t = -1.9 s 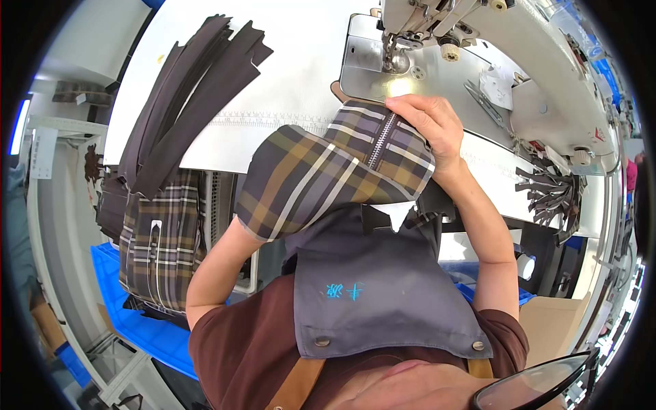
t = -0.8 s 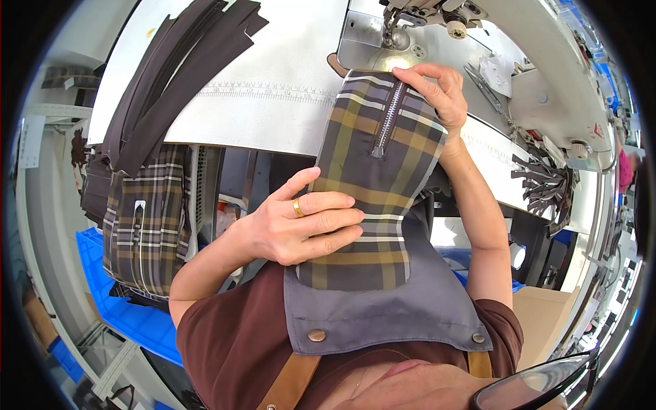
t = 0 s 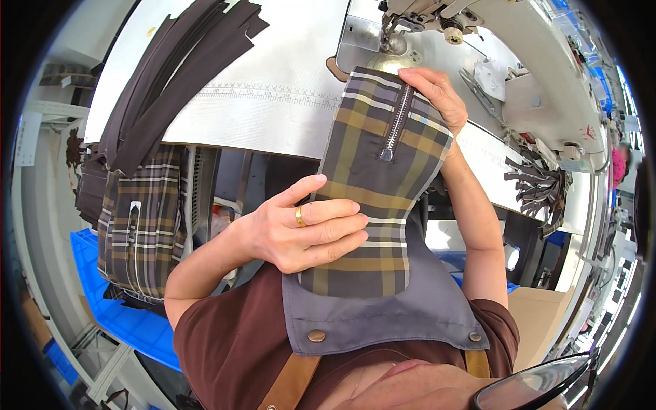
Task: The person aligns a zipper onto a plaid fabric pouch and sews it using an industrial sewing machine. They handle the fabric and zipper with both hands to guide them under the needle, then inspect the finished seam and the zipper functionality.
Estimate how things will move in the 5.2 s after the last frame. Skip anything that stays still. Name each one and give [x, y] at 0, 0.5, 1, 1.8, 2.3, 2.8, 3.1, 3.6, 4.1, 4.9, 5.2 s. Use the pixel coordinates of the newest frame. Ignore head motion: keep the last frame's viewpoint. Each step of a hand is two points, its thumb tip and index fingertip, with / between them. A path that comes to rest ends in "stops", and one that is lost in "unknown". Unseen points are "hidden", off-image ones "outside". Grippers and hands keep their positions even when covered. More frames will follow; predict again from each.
plaid fabric panel with zipper: [377, 174] [376, 179] [373, 121] [378, 117] [328, 87] [324, 130] [319, 125] [344, 151] [306, 131] [319, 143] [317, 145]
left hand: [340, 232]/[359, 235] [343, 232]/[367, 228] [276, 30]/[293, 28] [324, 67]/[329, 55] [357, 146]/[330, 93] [300, 118]/[309, 103] [297, 111]/[304, 99] [352, 127]/[350, 119] [291, 122]/[296, 112] [321, 115]/[324, 109] [311, 111]/[315, 107]
right hand: [398, 103]/[400, 74] [392, 107]/[387, 77] [389, 137]/[375, 119] [410, 149]/[395, 127] [359, 147]/[358, 132] [343, 166]/[376, 158] [335, 117]/[346, 112] [401, 77]/[373, 77] [510, 84]/[505, 79] [339, 122]/[338, 120] [357, 113]/[357, 111]

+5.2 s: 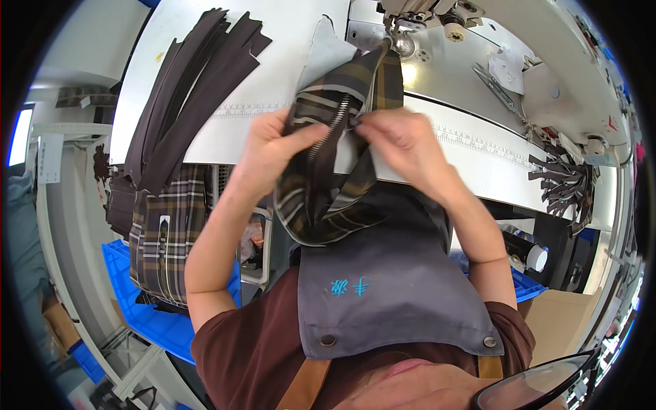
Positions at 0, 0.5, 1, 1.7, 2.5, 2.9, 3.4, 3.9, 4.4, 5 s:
plaid fabric panel with zipper: [330, 159] [352, 102] [378, 114] [374, 161] [337, 137] [348, 139] [356, 140] stops
dark brown fabric strip: hidden [314, 92] [334, 123] [306, 197] [337, 103] [341, 104] [333, 102] stops
metal thread snips: [497, 89] [497, 89] [497, 89] [497, 89] [497, 89] [485, 85] [496, 104] [446, 160] [439, 158] [447, 147]
left hand: [320, 126]/[325, 121] [363, 165]/[354, 111] [383, 175]/[370, 103] [348, 160]/[362, 145] [330, 168]/[339, 138] [414, 152]/[403, 142] [412, 137]/[401, 132] stops
right hand: [368, 123]/[368, 120] [355, 113]/[342, 101] [391, 120]/[359, 110] [421, 134]/[431, 123] [476, 164]/[479, 144] [485, 92]/[486, 82] [497, 109]/[493, 96] [443, 168]/[447, 157] [439, 164]/[444, 153] [443, 156]/[452, 144]

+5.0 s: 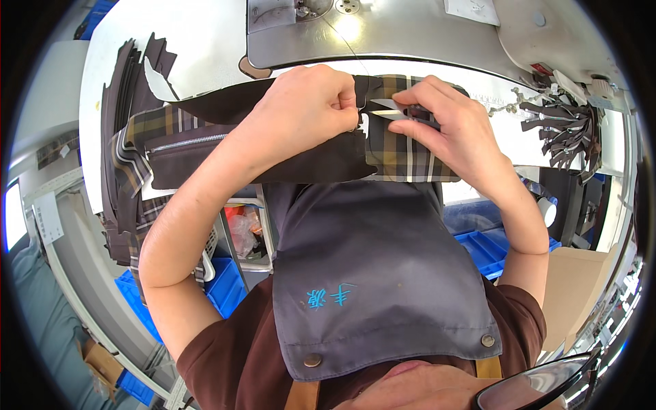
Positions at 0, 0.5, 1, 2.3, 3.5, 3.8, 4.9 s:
plaid fabric panel with zipper: [292, 133] [292, 134] [292, 135] [288, 134] [284, 138] [283, 140] [278, 140]
dark brown fabric strip: [249, 99] [250, 100] [251, 99] [246, 102] [240, 110] [240, 109] [233, 113]
metal thread snips: [402, 112] [389, 122] [382, 120] [376, 118] [371, 120] [363, 119] [349, 117]
left hand: [350, 111]/[338, 110] [350, 113]/[341, 115] [346, 117]/[343, 117] [342, 108]/[338, 112] [341, 99]/[328, 109] [343, 100]/[327, 108] [334, 93]/[330, 102]
right hand: [398, 124]/[408, 106] [385, 131]/[396, 116] [379, 126]/[391, 112] [379, 127]/[389, 109] [378, 126]/[382, 110] [370, 125]/[380, 107] [358, 125]/[367, 106]

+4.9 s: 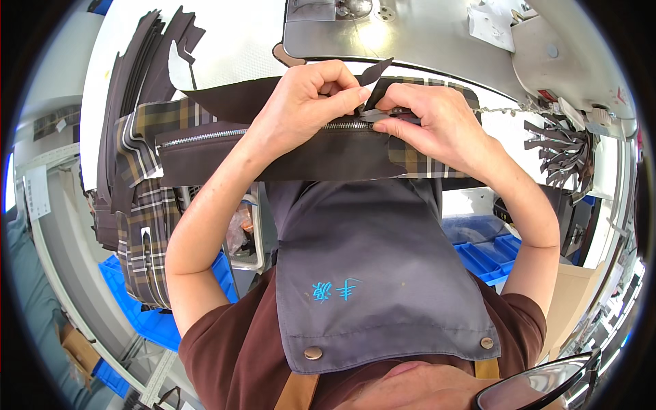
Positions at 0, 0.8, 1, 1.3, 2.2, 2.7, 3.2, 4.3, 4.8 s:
plaid fabric panel with zipper: [299, 131] [297, 133] [296, 133] [294, 133] [288, 97] [285, 97] [277, 105] stops
dark brown fabric strip: [258, 97] [251, 100] [250, 100] [240, 103] [273, 68] [70, 86] [308, 144] [341, 150] [344, 154]
metal thread snips: [386, 116] [382, 113] [380, 113] [378, 117] [503, 99] stops
left hand: [363, 93]/[356, 101] [353, 79]/[352, 91] [356, 80]/[356, 89] [326, 57]/[332, 68] [324, 63]/[318, 38] [75, 89]/[73, 96] [333, 148]/[327, 121] [324, 112]/[337, 110] [335, 123]/[342, 117]
right hand: [381, 126]/[390, 110] [377, 124]/[388, 109] [372, 123]/[383, 107] [372, 124]/[386, 112] [349, 47]/[341, 59] [345, 62]/[340, 57] [337, 136]/[334, 122] [382, 86]/[365, 91] [353, 114]/[356, 102]

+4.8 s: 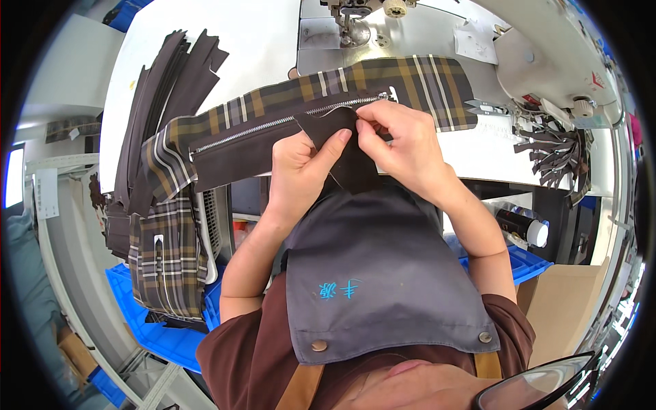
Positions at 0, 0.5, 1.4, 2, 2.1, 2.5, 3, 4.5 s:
left hand: [342, 134]/[348, 131] [342, 132]/[348, 129] [333, 123]/[340, 122] [332, 123]/[339, 120] [331, 122]/[339, 121] [332, 122]/[339, 121] [332, 125]/[338, 123] [341, 131]/[346, 126]
right hand: [357, 126]/[360, 117] [367, 130]/[368, 129] [389, 120]/[381, 129] [372, 131]/[373, 132] [372, 136]/[374, 137] [378, 131]/[376, 132] [417, 109]/[403, 120] [370, 134]/[371, 131]

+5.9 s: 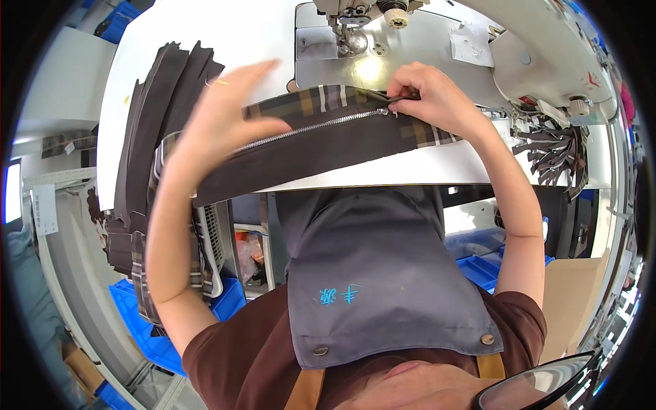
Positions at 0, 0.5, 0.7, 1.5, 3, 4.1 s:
plaid fabric panel with zipper: [313, 131] [319, 159] [317, 164] [321, 158] [307, 160] [314, 160]
left hand: [251, 105]/[243, 51] [323, 191]/[335, 159] [338, 197]/[351, 178] [353, 196]/[380, 182] [347, 198]/[360, 183] [345, 195]/[361, 183]
right hand: [397, 109]/[396, 90] [409, 192]/[416, 174] [409, 185]/[423, 180] [404, 165]/[400, 158] [380, 171]/[378, 163] [399, 163]/[402, 159]

